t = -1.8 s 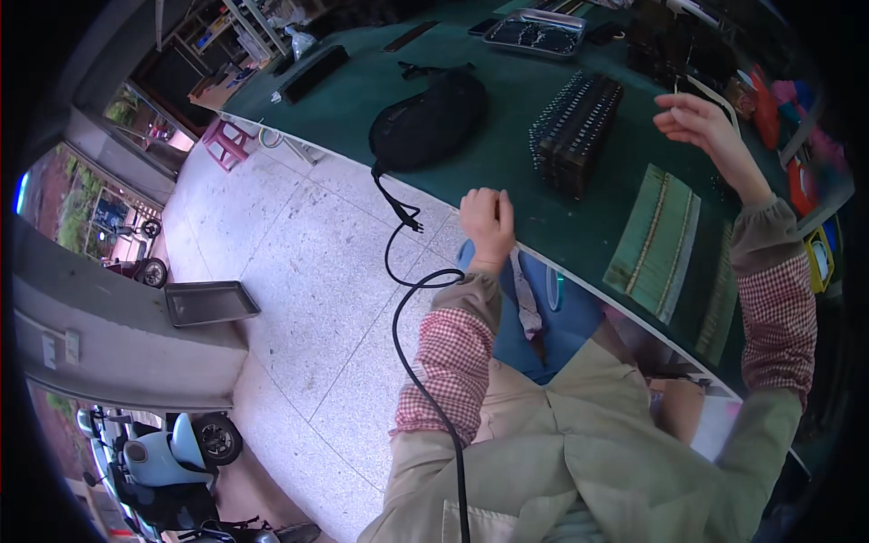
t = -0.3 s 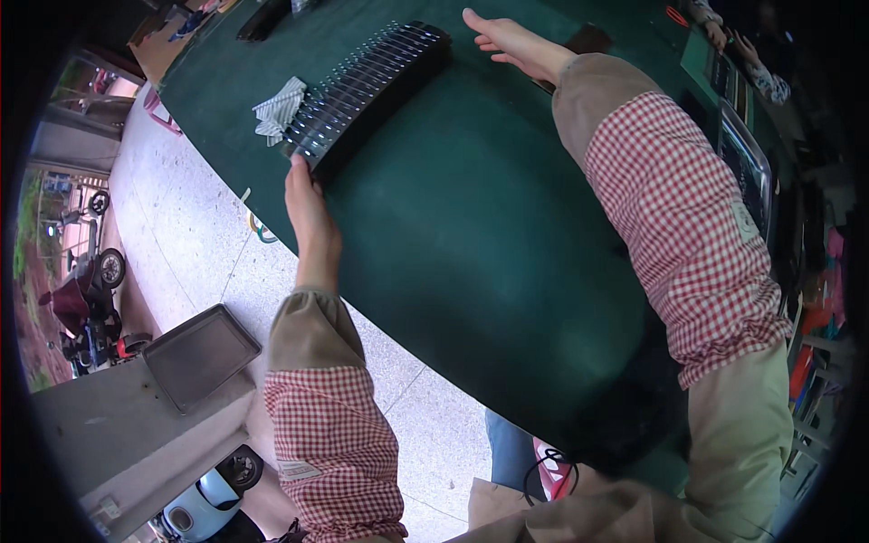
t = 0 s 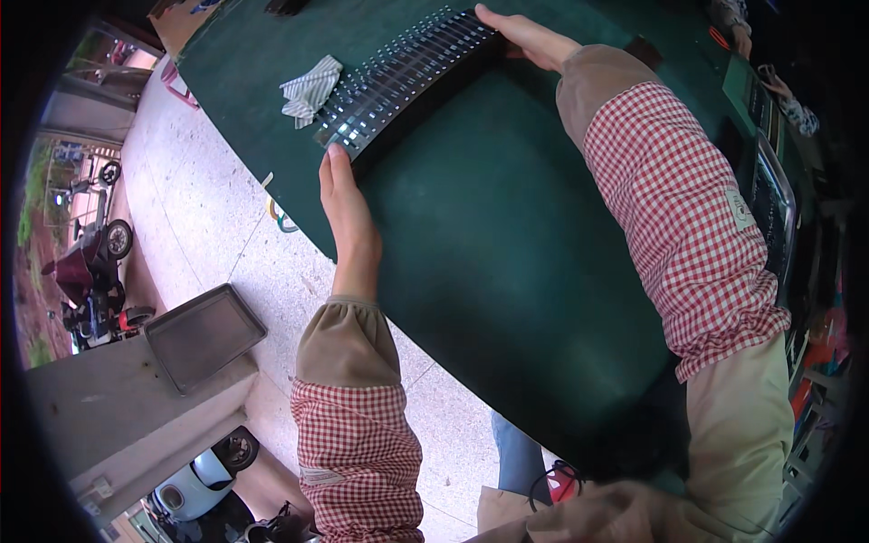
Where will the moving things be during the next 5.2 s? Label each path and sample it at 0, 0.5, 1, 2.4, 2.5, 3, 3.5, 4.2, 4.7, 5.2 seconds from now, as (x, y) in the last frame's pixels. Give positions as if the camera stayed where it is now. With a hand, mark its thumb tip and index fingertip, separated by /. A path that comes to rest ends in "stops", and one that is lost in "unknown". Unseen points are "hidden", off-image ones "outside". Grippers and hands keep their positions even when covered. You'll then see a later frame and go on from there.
stack of dark strips with metal pins: (405, 81) (429, 145) (460, 350) hidden hidden hidden hidden hidden hidden hidden
left hand: (332, 145)/(342, 139) (350, 232)/(355, 214) (390, 421)/(395, 391) (695, 488)/(699, 482) (691, 494)/(696, 486) (695, 501)/(700, 487) (696, 500)/(700, 485) (694, 501)/(697, 489) (693, 504)/(695, 486) (697, 499)/(697, 479)
right hand: (487, 4)/(496, 17) (501, 67)/(492, 85) (532, 224)/(519, 231) (787, 418)/(771, 413) (780, 420)/(763, 417) (786, 394)/(768, 399) (783, 387)/(766, 391) (780, 392)/(765, 392) (780, 402)/(769, 403) (781, 389)/(766, 393)

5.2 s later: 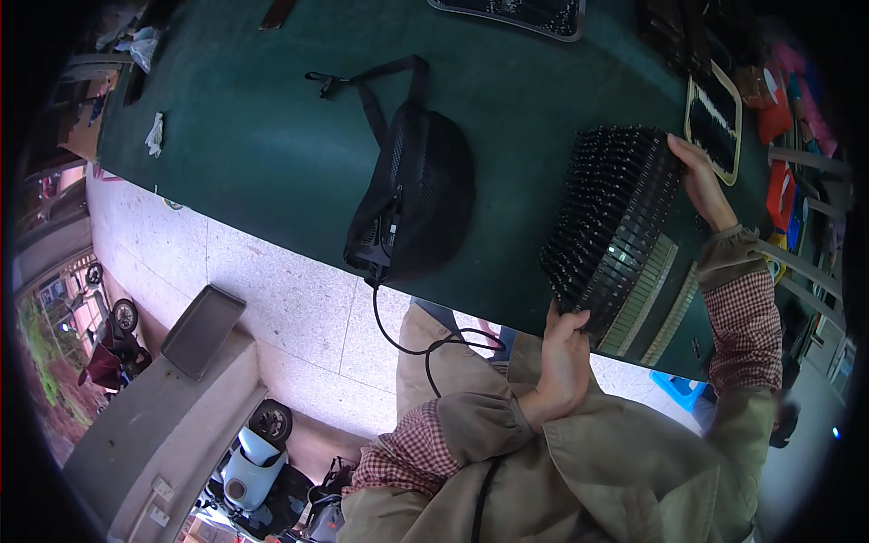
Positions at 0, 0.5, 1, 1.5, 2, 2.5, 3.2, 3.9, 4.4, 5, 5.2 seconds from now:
left hand: (581, 308)/(581, 282) (585, 308)/(586, 281) (578, 314)/(582, 286) (547, 274)/(575, 262) (540, 273)/(576, 259) (538, 269)/(573, 257) (539, 276)/(574, 262) (540, 276)/(573, 262) (541, 278)/(573, 264) (537, 273)/(570, 260) (527, 276)/(555, 268)

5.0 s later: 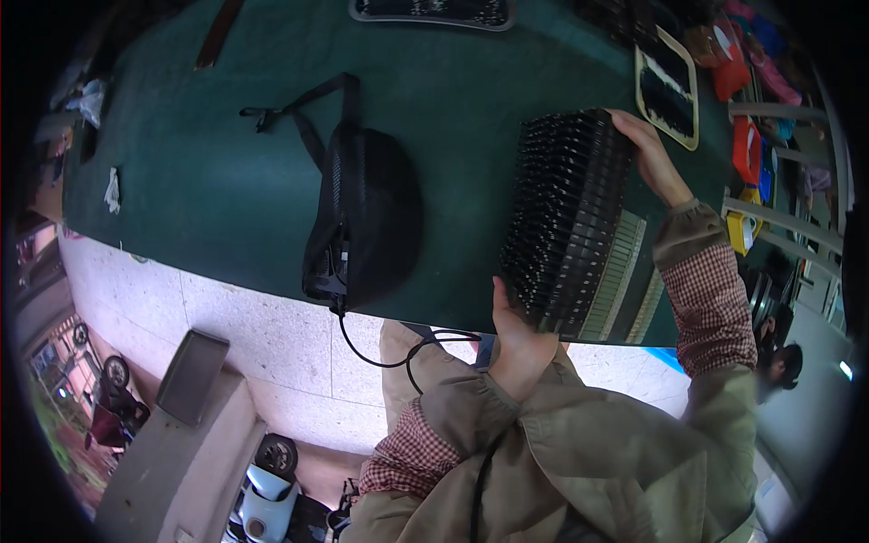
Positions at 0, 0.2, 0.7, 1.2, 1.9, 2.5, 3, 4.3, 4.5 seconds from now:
stack of dark strips with metal pins: (574, 220) (570, 215) (568, 212) (568, 203) (558, 230) stops
left hand: (500, 276)/(532, 257) (490, 281)/(519, 268) (358, 263)/(389, 243) (277, 297)/(291, 261) (309, 338)/(310, 322) (480, 256)/(486, 256) (499, 251)/(498, 255) (494, 251)/(494, 253) (494, 251)/(494, 249)
right hand: (617, 115)/(594, 112) (632, 109)/(606, 97) (635, 148)/(592, 144) (642, 164)/(596, 151) (609, 265)/(605, 225) (547, 289)/(538, 286) (548, 281)/(536, 275) (568, 277)/(541, 273) (568, 275)/(542, 273)

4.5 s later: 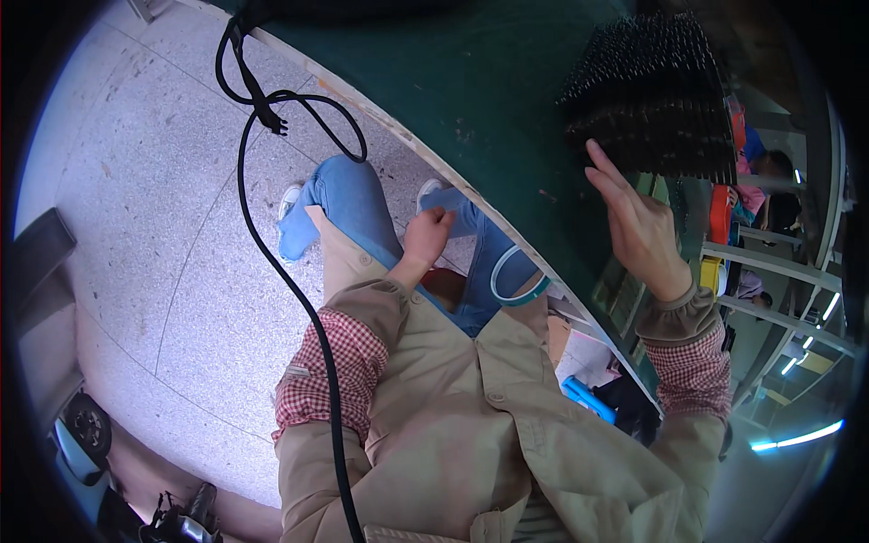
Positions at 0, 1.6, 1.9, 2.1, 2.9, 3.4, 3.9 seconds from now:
right hand: (614, 199)/(598, 167) (634, 199)/(621, 170) (642, 201)/(633, 167) (639, 199)/(632, 164) (645, 202)/(643, 170) (651, 203)/(652, 168) (657, 200)/(662, 165)

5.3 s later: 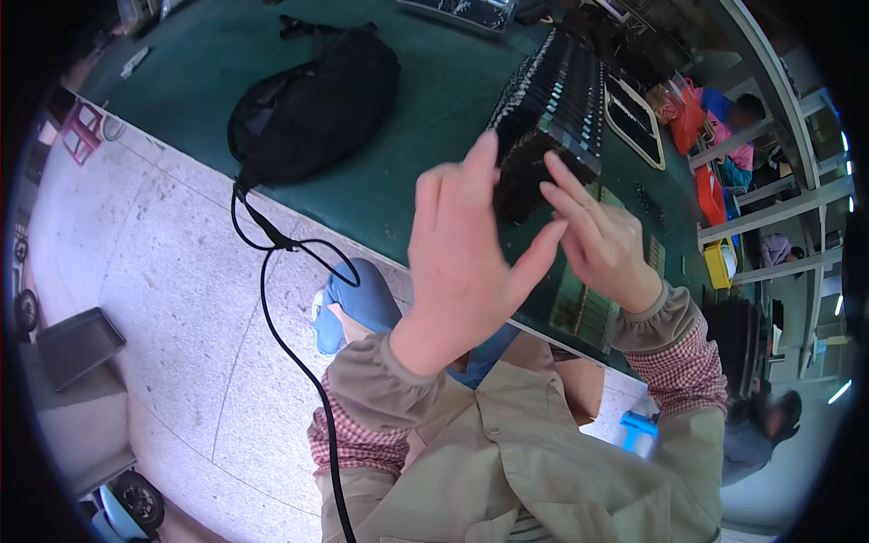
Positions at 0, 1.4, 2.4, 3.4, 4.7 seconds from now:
stack of dark strips with metal pins: (551, 106) (522, 92) (539, 123) stops
single dark strip with metal pins: hidden (588, 79) (700, 246) (674, 278) hidden
left hand: (539, 230)/(494, 146) (576, 143)/(562, 50) (587, 266)/(623, 210) (535, 289)/(541, 277) (585, 378)/(567, 378)
right hand: (567, 220)/(551, 188) (627, 122)/(597, 116) (713, 271)/(706, 266) (688, 304)/(686, 300) (539, 246)/(507, 218)

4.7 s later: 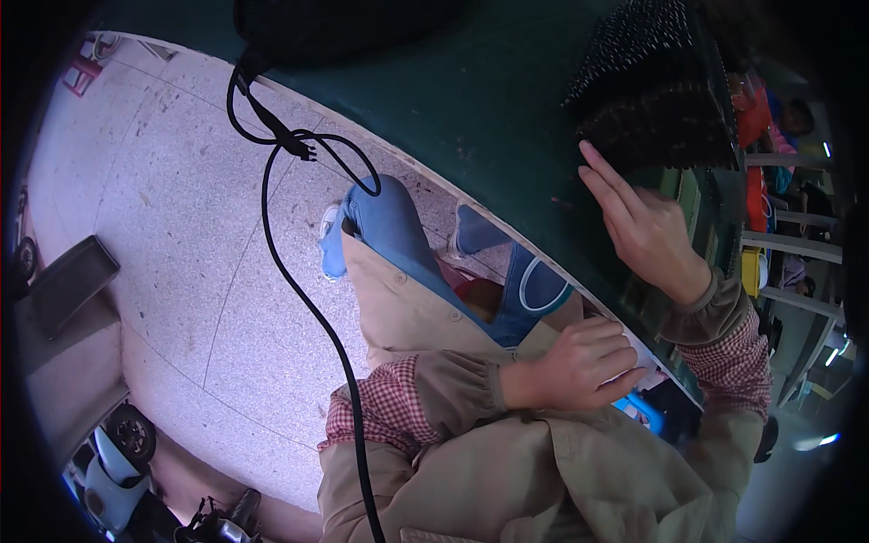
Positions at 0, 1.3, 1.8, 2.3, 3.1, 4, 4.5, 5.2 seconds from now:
right hand: (618, 209)/(594, 168) (632, 204)/(615, 164) (646, 203)/(629, 165) (655, 200)/(637, 162) (656, 196)/(645, 159) (663, 196)/(656, 160) (671, 194)/(663, 158) unknown

